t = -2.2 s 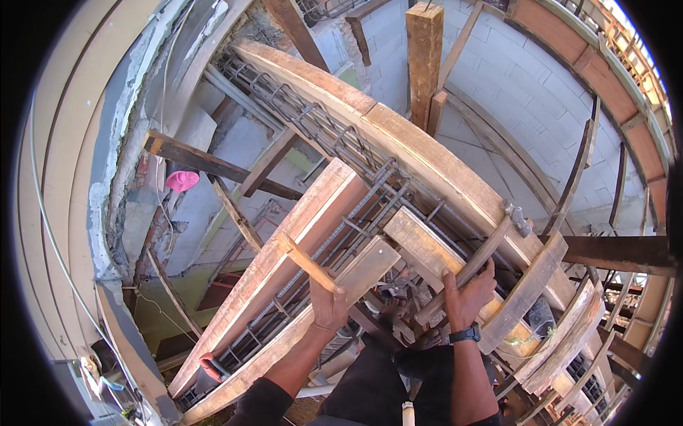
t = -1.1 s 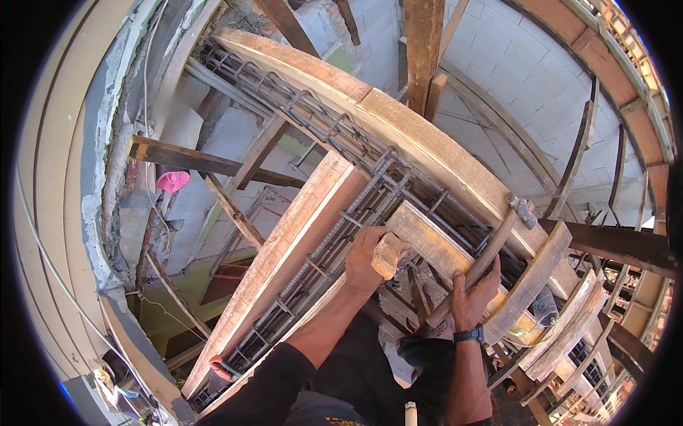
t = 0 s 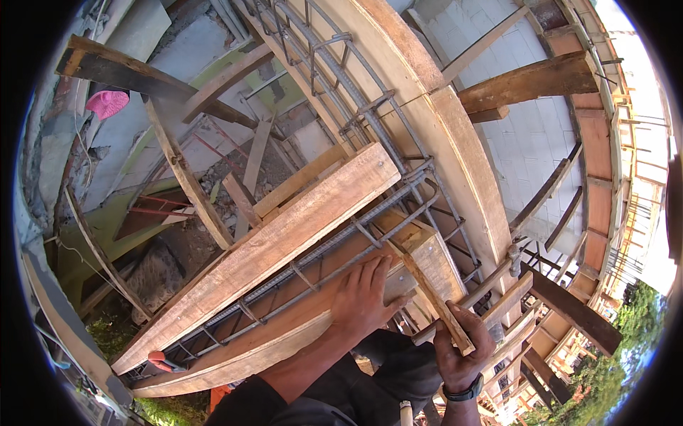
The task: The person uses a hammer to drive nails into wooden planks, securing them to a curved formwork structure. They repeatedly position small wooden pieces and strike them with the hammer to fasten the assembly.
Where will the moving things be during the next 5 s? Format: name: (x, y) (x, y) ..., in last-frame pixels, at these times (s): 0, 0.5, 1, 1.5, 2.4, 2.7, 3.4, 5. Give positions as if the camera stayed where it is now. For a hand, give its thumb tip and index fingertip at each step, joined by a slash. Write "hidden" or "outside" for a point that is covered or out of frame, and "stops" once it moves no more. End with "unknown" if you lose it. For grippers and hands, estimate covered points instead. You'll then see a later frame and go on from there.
tapered wooden wedge: (435, 300) (455, 307) (457, 322) (465, 322) (457, 332) (453, 331) (439, 297) (469, 329)
left hand: (406, 299)/(388, 256) (407, 302)/(390, 259) (409, 311)/(410, 286) (400, 314)/(396, 323) (402, 285)/(395, 314) (393, 294)/(397, 288) (384, 308)/(369, 266) (441, 345)/(442, 302)
right hand: (441, 325)/(454, 313) (473, 328)/(498, 310) (505, 332)/(491, 324) (507, 325)/(503, 315) (477, 354)/(507, 331) (467, 360)/(495, 341) (452, 335)/(470, 323) (472, 342)/(496, 327)

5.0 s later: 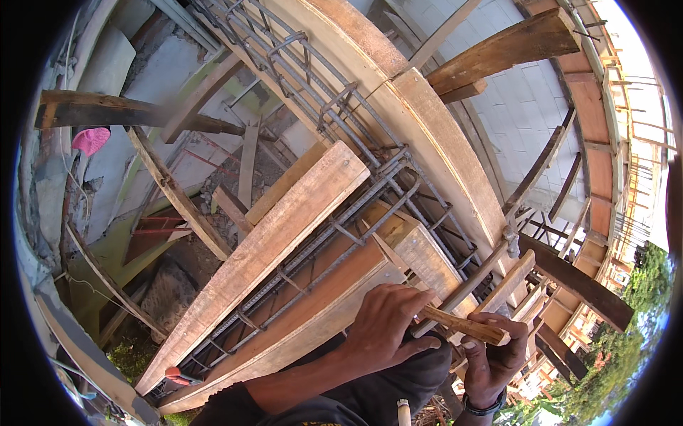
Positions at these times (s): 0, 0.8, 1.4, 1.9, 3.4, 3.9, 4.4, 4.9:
tapered wooden wedge: (459, 323) (426, 293) (449, 293) (447, 297) (413, 284) (411, 283) (418, 290) (413, 281)
left hand: (433, 339)/(427, 296) (379, 309)/(364, 281) (378, 306)/(361, 281) (381, 309)/(364, 281) (377, 309)/(357, 270) (378, 306)/(359, 266) stops
right hand: (461, 337)/(488, 320) (441, 333)/(466, 325) (476, 325)/(499, 313) (463, 331)/(480, 316) (416, 314)/(430, 292) (421, 311)/(431, 288) (430, 320)/(443, 295) (423, 313)/(436, 292)

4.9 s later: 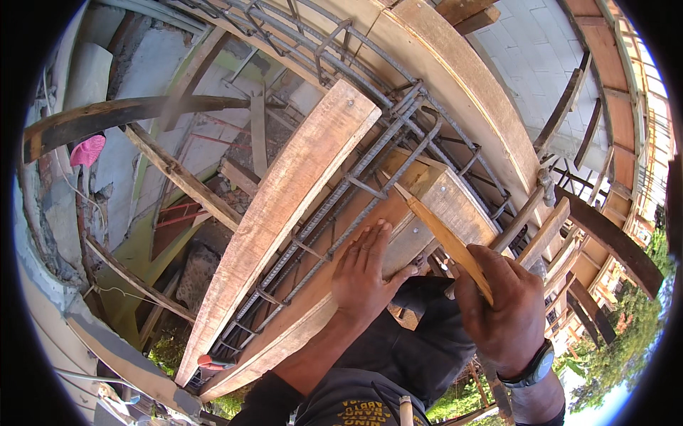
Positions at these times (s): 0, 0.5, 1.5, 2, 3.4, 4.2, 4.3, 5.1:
tapered wooden wedge: (446, 239) (435, 257) (431, 238) (441, 231) (441, 231) (415, 237) (405, 234) (435, 227)
wooden-handled hammer: (520, 220) (520, 220) (499, 345) (503, 316) (496, 321) (518, 295) (516, 276) (507, 254)
left hand: (409, 269)/(385, 224) (416, 233)/(413, 200) (408, 229)/(403, 194) (426, 226)/(407, 187) (425, 229)/(399, 194) (435, 234)/(413, 191) (431, 237)/(407, 191) (434, 175)/(422, 198)
right hand: (459, 277)/(474, 251) (530, 268)/(524, 224) (487, 371)/(480, 349) (491, 346)/(494, 329) (485, 348)/(489, 333) (507, 322)/(496, 318) (500, 304)/(498, 298) (508, 245)/(509, 235)

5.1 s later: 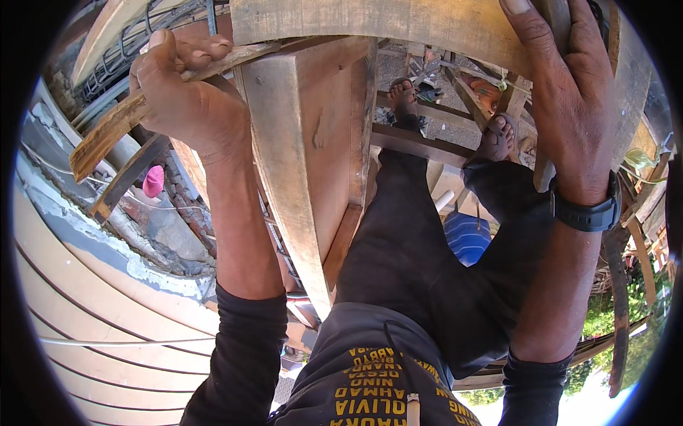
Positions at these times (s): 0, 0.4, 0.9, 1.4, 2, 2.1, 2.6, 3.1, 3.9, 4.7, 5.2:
tapered wooden wedge: (160, 94) (167, 89) (165, 89) (163, 97) (200, 84) (204, 71) (235, 39) (203, 74) stops
wooden-handled hammer: (556, 32) (561, 29) (560, 30) (549, 8) hidden hidden (301, 97) (570, 360) (471, 134) outside outside
left hand: (157, 46)/(182, 65) (130, 71)/(168, 82) (124, 74)/(156, 88) (135, 69)/(169, 83) (250, 20)/(244, 60) (257, 8)/(249, 50) outside/(279, 26) (317, 51)/(267, 53) (339, 53)/(291, 55) (315, 51)/(256, 36) (322, 52)/(271, 42)
right hand: outside (532, 5)/outside (540, 15)/outside (528, 15)/outside outside/(501, 413) outside/(479, 422) (323, 394)/(482, 293) outside/(510, 342) (332, 421)/(477, 252) outside outside

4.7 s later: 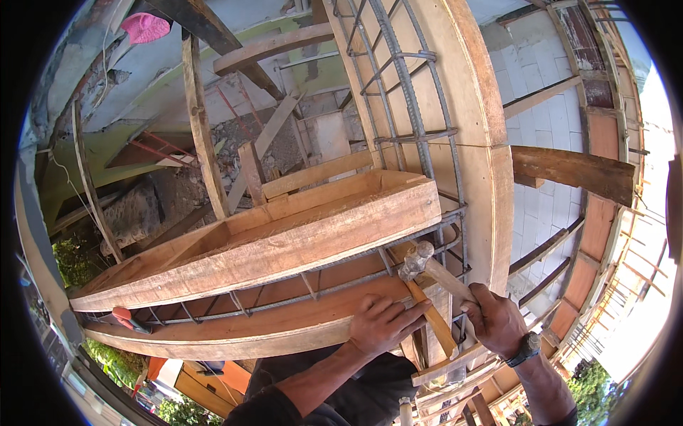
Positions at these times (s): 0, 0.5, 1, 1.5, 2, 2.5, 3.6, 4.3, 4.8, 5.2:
wooden-handled hammer: (448, 282) (453, 278) (499, 341) (446, 392) (442, 384) (437, 413) (425, 388) (425, 403) (413, 385) (475, 334)
left hand: (421, 321)/(428, 301) (420, 322)/(423, 304) (417, 320)/(416, 299) (412, 315)/(405, 275) (406, 308)/(396, 267) (407, 304)/(399, 265) (398, 303)/(397, 267) (401, 310)/(401, 283) (401, 305)/(399, 283) (407, 315)/(404, 291)
right hand: (467, 308)/(472, 295) (468, 303)/(474, 290) (483, 361)/(487, 345) (422, 402)/(428, 396) (420, 397)/(427, 386) (418, 408)/(430, 399) (423, 405)/(411, 388) (409, 405)/(404, 388) (408, 394)/(406, 374) (470, 357)/(469, 348)

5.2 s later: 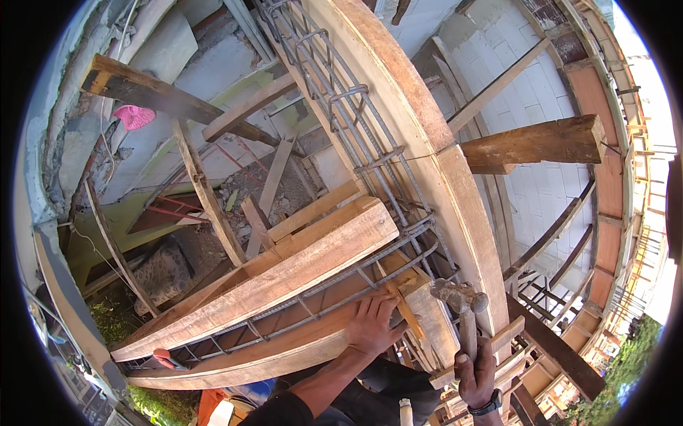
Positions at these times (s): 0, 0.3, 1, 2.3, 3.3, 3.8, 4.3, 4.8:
wooden-handled hammer: (467, 330) (489, 315) (493, 261) (510, 267) (438, 211) (450, 223) (464, 225) (434, 211)
right hand: (463, 353)/(466, 344) (477, 337)/(474, 327) (508, 257)/(487, 252) (521, 257)/(513, 258) (427, 193)/(428, 205) (441, 209)/(436, 222) (450, 212)/(444, 222) (419, 189)/(417, 207)

